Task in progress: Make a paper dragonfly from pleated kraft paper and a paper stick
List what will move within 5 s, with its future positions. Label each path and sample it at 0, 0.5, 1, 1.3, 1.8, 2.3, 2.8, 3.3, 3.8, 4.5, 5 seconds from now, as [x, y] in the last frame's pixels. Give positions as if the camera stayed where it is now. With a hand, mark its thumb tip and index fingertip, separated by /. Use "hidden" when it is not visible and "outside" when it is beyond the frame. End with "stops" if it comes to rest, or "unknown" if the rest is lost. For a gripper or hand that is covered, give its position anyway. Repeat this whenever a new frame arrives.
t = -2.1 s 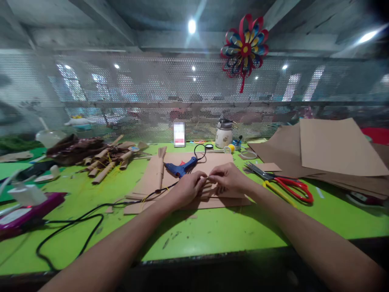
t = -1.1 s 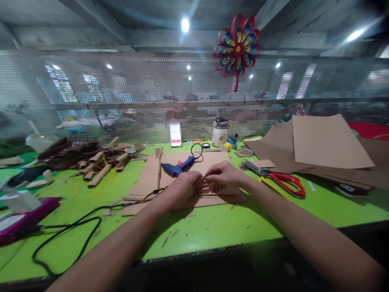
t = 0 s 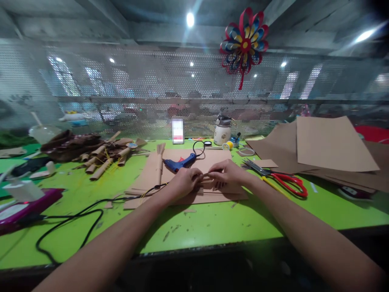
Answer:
left hand: [202, 177]/[203, 181] [203, 177]/[206, 179] [204, 175]/[202, 182] [204, 174]/[201, 181] [203, 173]/[199, 180] [207, 174]/[208, 178] [204, 176]/[206, 179] [203, 177]/[208, 178] [210, 181]/[208, 179] [203, 178]/[206, 178] [204, 176]/[204, 180]
right hand: [211, 175]/[209, 177] [213, 173]/[213, 178] [209, 178]/[205, 179] [209, 177]/[203, 173] [214, 177]/[207, 174] [214, 173]/[209, 174] [211, 174]/[208, 173] [212, 171]/[211, 172] [213, 172]/[210, 174] [215, 166]/[212, 168] [210, 174]/[209, 177]

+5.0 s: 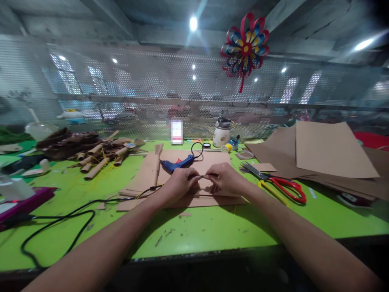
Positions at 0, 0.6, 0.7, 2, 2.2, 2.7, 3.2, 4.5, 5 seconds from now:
left hand: [201, 178]/[201, 182] [200, 176]/[199, 182] [201, 177]/[198, 182] [200, 185]/[200, 184] [198, 185]/[198, 186] [199, 187]/[198, 188] [199, 182]/[197, 186] [198, 182]/[196, 183] [198, 175]/[197, 182]
right hand: [206, 177]/[206, 180] [206, 176]/[207, 182] [206, 177]/[207, 183] [209, 182]/[204, 183] [209, 185]/[205, 184] [208, 182]/[206, 187] [206, 180]/[205, 184] [203, 179]/[209, 189] [204, 177]/[207, 186]

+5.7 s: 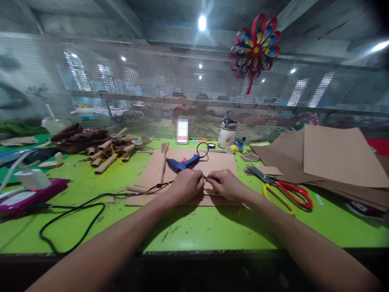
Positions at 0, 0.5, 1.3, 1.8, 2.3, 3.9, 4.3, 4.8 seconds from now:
folded pleated kraft paper wing: [205, 178] [206, 178] [207, 175] [210, 164] [207, 165] [202, 160] [194, 154] [199, 168]
pleated kraft paper piece: hidden hidden hidden [194, 192] [194, 192] [194, 192] [191, 190] [215, 190]
left hand: [202, 179]/[199, 185] [202, 179]/[200, 184] [208, 175]/[206, 183] [206, 170]/[205, 175] [204, 170]/[203, 174] [197, 167]/[198, 170] [191, 161]/[193, 162] [202, 168]/[202, 175]
right hand: [209, 180]/[210, 187] [210, 180]/[210, 187] [212, 176]/[209, 176] [222, 154]/[219, 164] [225, 183]/[217, 177] [277, 237]/[268, 240] [192, 192]/[195, 184] [224, 195]/[227, 196]

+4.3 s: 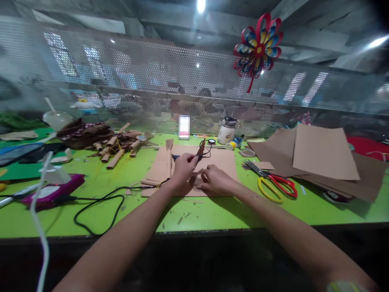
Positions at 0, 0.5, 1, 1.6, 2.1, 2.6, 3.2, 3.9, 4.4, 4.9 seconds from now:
folded pleated kraft paper wing: [200, 152] [204, 164] hidden hidden hidden hidden hidden hidden hidden hidden
pleated kraft paper piece: [198, 183] [220, 183] [211, 169] [217, 176] stops
left hand: [198, 158]/[199, 159] [207, 164]/[207, 170] [201, 172]/[204, 172] [213, 170]/[210, 177] [212, 169]/[212, 174] [214, 173]/[215, 178] [216, 176]/[217, 180] [215, 175]/[213, 181] [212, 171]/[209, 180] [215, 174]/[215, 180]
right hand: [200, 185]/[201, 178] [229, 188]/[230, 188] [219, 169]/[215, 167] [221, 174]/[219, 175] [216, 172]/[214, 176] [216, 172]/[216, 177] [217, 172]/[217, 173] [222, 169]/[224, 171] [218, 173]/[215, 166] [216, 172]/[215, 168]

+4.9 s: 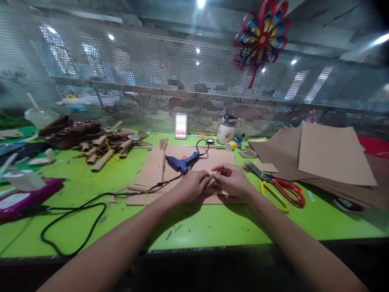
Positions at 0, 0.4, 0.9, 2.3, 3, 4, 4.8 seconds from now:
right hand: [213, 176]/[212, 172] [215, 185]/[210, 179] [214, 179]/[213, 179] [215, 174]/[218, 178] [214, 181]/[214, 183] [214, 180]/[212, 183] [212, 180]/[211, 182]

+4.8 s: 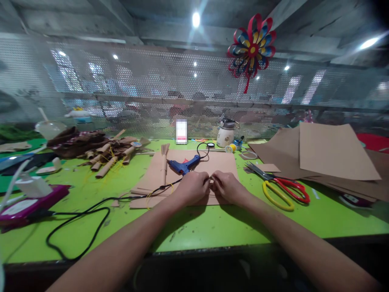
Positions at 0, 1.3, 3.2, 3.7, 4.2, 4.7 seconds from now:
fringed kraft paper stick: [164, 165] [164, 165] [153, 155] [162, 141] [162, 136] [172, 137]
blue hot glue gun: [184, 165] [184, 165] [184, 165] [179, 169] [192, 154] [222, 133]
left hand: [210, 180]/[207, 186] [209, 186]/[209, 185] [160, 155]/[159, 161] [161, 145]/[170, 147] [161, 144]/[168, 147] [173, 148]/[174, 152]
right hand: [214, 181]/[213, 183] [214, 177]/[212, 182] [218, 162]/[215, 165] [190, 166]/[189, 165] [200, 158]/[198, 154] [215, 147]/[212, 144]

